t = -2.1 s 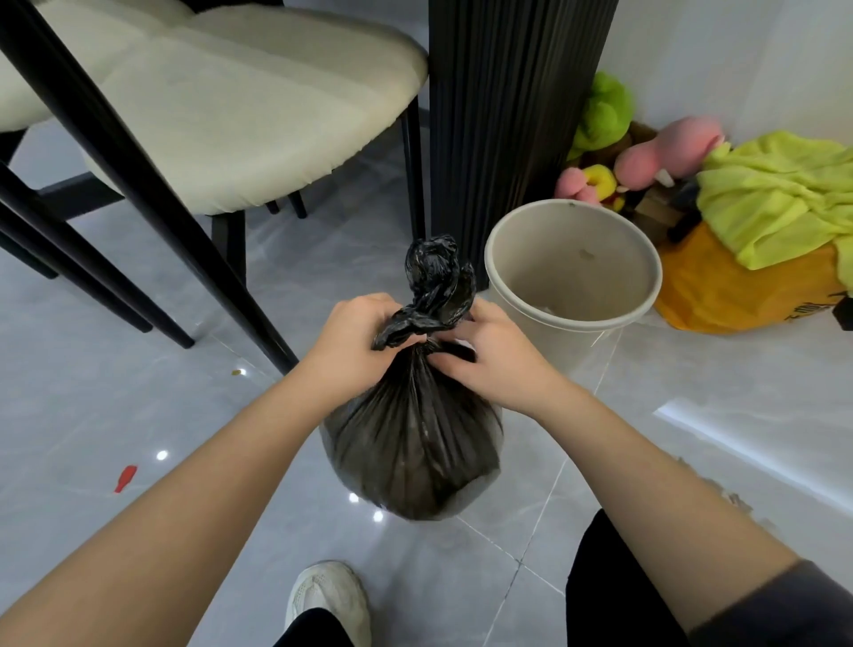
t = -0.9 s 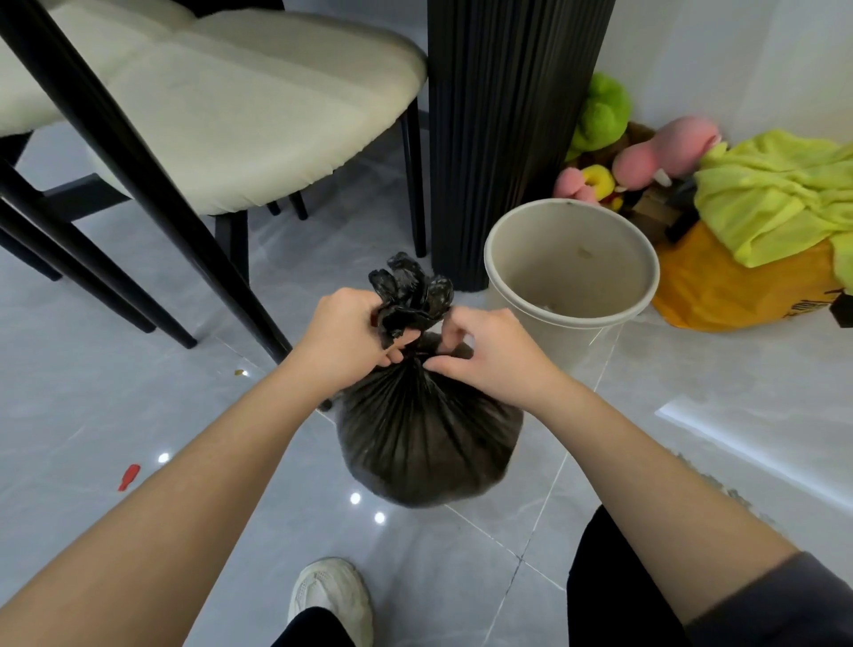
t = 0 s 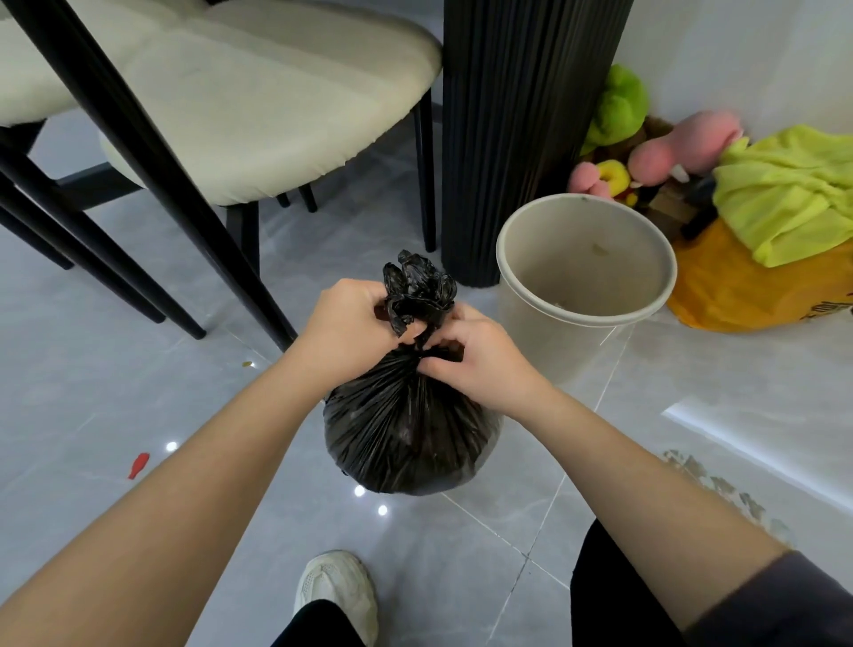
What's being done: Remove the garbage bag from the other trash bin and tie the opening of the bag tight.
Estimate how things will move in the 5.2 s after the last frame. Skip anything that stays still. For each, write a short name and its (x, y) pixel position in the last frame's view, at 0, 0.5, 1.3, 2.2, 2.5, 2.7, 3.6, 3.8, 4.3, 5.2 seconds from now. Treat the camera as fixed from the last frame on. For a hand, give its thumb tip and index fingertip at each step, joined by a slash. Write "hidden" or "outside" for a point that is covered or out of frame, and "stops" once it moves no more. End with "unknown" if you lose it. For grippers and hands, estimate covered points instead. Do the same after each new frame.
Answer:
black garbage bag: (412, 418) (426, 439) (444, 436) (422, 408) (425, 419) (440, 443) (425, 461) (432, 473) (445, 447) (448, 434)
left hand: (420, 323)/(410, 326) (416, 316)/(410, 320) (406, 368)/(376, 391) (422, 416)/(409, 441) (374, 344)/(384, 350) (412, 337)/(429, 312) (430, 374)/(451, 375) (438, 381)/(447, 378) (437, 376)/(430, 372) (429, 346)/(431, 342)
right hand: (417, 365)/(417, 351) (412, 372)/(408, 373) (420, 366)/(426, 372) (432, 362)/(412, 366) (445, 379)/(433, 406) (477, 377)/(460, 391) (461, 397)/(471, 405) (465, 395)/(469, 405) (456, 389)/(435, 400) (457, 362)/(442, 351)

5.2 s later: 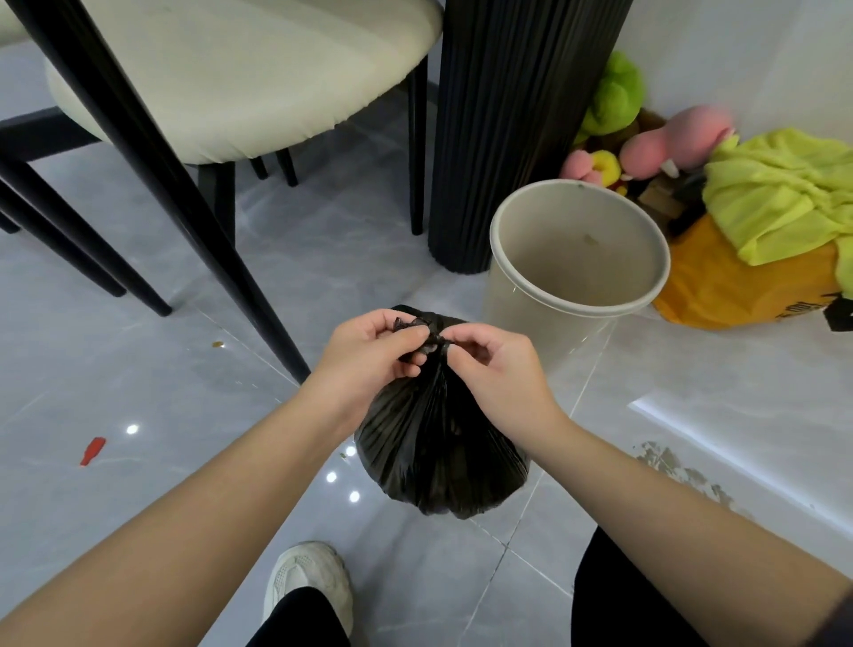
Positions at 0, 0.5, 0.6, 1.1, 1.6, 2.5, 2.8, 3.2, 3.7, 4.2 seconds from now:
black garbage bag: (440, 424) (444, 397) (446, 393) (426, 410) (417, 422) (428, 425) (429, 402) (421, 426) (415, 400) (428, 421)
left hand: (422, 329)/(424, 325) (448, 354)/(447, 342) (444, 353)/(444, 345) (423, 352)/(423, 357) (418, 349)/(424, 348) (426, 349)/(434, 340) (420, 348)/(420, 347) (420, 353)/(428, 364) (414, 362)/(417, 367) (418, 367)/(433, 362)
right hand: (450, 348)/(435, 336) (454, 340)/(447, 333) (451, 341)/(443, 335) (434, 350)/(433, 352) (433, 353)/(429, 365) (448, 358)/(439, 364) (440, 353)/(431, 353) (441, 354)/(443, 352) (433, 360)/(433, 360) (436, 362)/(440, 363)

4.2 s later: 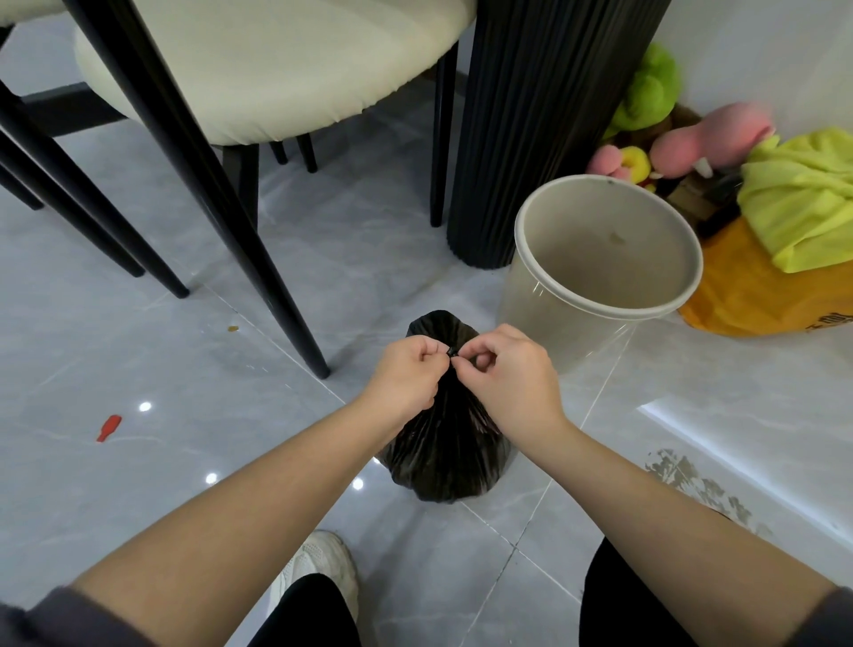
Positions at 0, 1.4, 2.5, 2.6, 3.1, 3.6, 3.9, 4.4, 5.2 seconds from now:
black garbage bag: (445, 418) (423, 423) (386, 372) (372, 358) hidden hidden hidden hidden outside
left hand: (437, 362)/(452, 358) (427, 384)/(423, 390) (390, 353)/(395, 340) (374, 325)/(379, 310) unknown
right hand: (456, 358)/(460, 360) (430, 397)/(426, 388) (419, 364)/(401, 337) (410, 347)/(385, 316) unknown

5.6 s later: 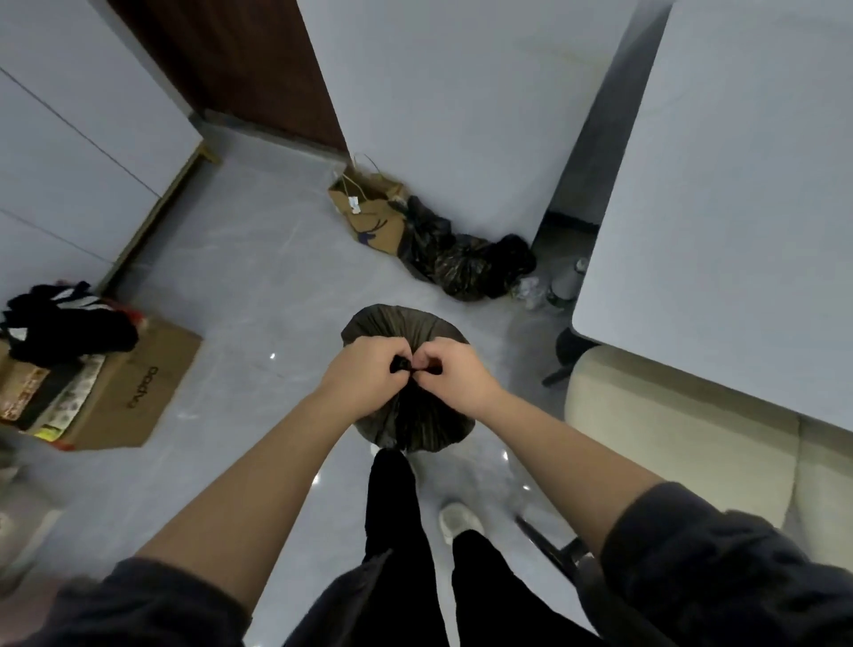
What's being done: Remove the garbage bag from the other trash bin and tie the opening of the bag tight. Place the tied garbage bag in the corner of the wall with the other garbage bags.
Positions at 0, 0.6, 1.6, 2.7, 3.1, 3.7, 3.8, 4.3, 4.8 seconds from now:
black garbage bag: (408, 382) (407, 291) (419, 293) (439, 282) (441, 287) stops
black garbage bag: (465, 268) (465, 268) (464, 268) (478, 248) (474, 247) stops
left hand: (403, 370)/(413, 364) (401, 290)/(406, 294) (428, 286)/(426, 286) (445, 277)/(447, 277) (450, 275)/(451, 274) (437, 281)/(439, 279) (426, 283)/(421, 276) (427, 282)/(420, 282) (440, 281)/(430, 298)
right hand: (418, 379)/(413, 374) (445, 295)/(442, 293) (466, 260)/(467, 248) (481, 243)/(482, 247) (481, 251)/(485, 250) (455, 304)/(469, 286) (453, 308)/(477, 294) (451, 294)/(471, 294) (452, 283)/(471, 289)

